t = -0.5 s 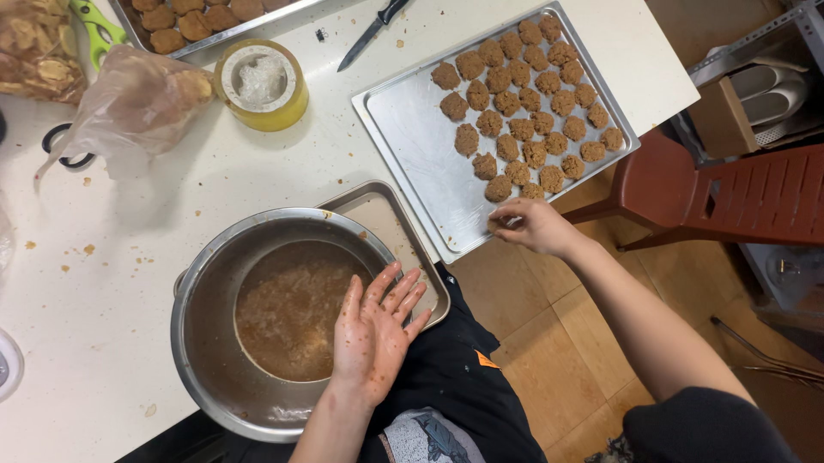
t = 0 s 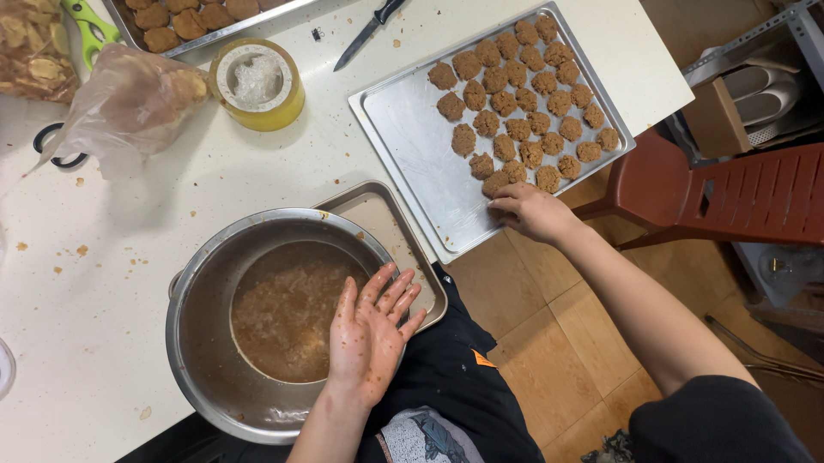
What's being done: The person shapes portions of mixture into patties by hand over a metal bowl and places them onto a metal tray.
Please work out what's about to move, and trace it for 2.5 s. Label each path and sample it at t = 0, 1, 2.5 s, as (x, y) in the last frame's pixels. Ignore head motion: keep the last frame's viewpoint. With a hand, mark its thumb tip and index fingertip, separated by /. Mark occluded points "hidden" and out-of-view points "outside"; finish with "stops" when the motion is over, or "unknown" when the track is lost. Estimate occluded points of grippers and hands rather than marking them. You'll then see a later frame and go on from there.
round brown patty: (498, 211) (502, 208) (492, 183)
right hand: (503, 222)/(492, 206) (518, 215)/(521, 211) (486, 194)/(501, 188)

